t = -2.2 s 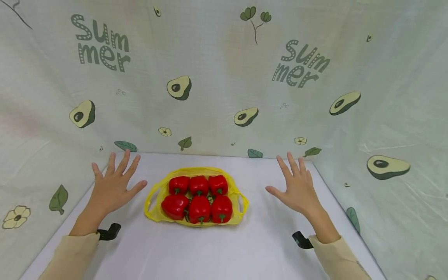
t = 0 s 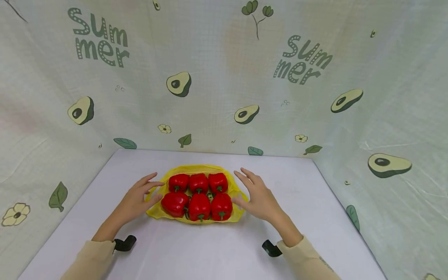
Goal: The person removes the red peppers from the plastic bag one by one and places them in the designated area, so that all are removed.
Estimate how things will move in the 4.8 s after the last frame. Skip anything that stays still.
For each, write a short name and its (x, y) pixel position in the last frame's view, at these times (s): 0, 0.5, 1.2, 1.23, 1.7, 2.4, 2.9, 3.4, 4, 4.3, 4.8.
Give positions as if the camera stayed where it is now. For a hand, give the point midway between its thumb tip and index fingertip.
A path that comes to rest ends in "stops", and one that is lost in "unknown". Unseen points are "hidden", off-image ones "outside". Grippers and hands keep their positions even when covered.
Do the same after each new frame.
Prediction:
red bell pepper: (222, 207) (222, 207) (222, 207) (222, 207) (222, 207) (222, 207) (221, 207) (221, 207) (225, 202) (231, 192) (245, 174)
right hand: (234, 187) (230, 192) (226, 200) (226, 200) (222, 205) (221, 208) (220, 209) (221, 208) (225, 203) (232, 193) (246, 175)

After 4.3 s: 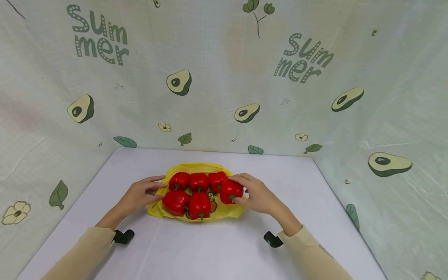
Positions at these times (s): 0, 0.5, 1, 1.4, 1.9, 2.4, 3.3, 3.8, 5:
red bell pepper: (231, 191) (245, 173) (252, 166) (254, 168) (253, 173) stops
right hand: (232, 191) (246, 174) (253, 167) (255, 168) (254, 172) (255, 173) (255, 169) (238, 171) (202, 199)

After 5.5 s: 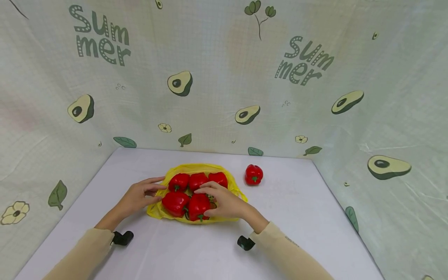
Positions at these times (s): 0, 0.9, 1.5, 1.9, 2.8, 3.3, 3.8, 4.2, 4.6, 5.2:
red bell pepper: (199, 207) (199, 209) (200, 209) (203, 205) (223, 185) (247, 171) (269, 163) (276, 166) (278, 170) (279, 177)
right hand: (199, 206) (197, 212) (198, 212) (202, 206) (225, 187) (247, 173) (271, 164) (278, 165) (281, 170) (282, 177)

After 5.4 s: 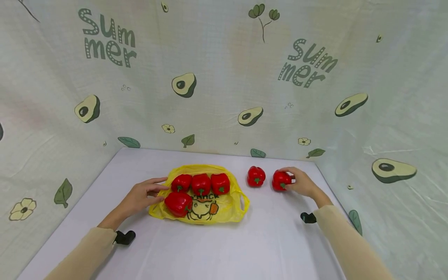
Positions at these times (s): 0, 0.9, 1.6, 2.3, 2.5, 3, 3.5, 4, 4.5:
right hand: (285, 181) (286, 176) (270, 169) (245, 172) (231, 176) (205, 186) (189, 196) (181, 203) (178, 208)

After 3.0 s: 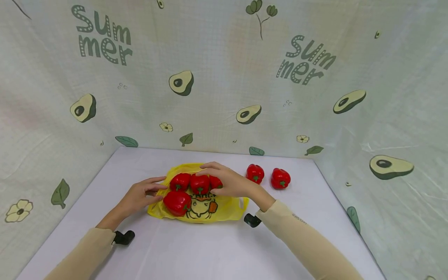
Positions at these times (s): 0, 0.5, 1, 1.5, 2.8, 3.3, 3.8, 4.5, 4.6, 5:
red bell pepper: (177, 203) (177, 203) (177, 203) (177, 203) (182, 203) (198, 192) (218, 179) (259, 164) (264, 164) (284, 162)
right hand: (204, 185) (187, 195) (180, 202) (177, 207) (177, 207) (195, 194) (217, 180) (260, 167) (266, 166) (287, 164)

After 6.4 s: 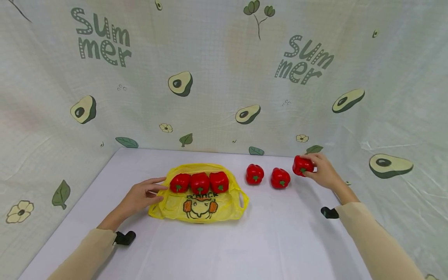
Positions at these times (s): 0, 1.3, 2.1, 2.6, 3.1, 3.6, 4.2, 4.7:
red bell pepper: (303, 166) (303, 179) stops
right hand: (307, 166) (306, 180) (307, 183) (308, 182) (302, 170) (279, 165) (246, 167) (226, 174)

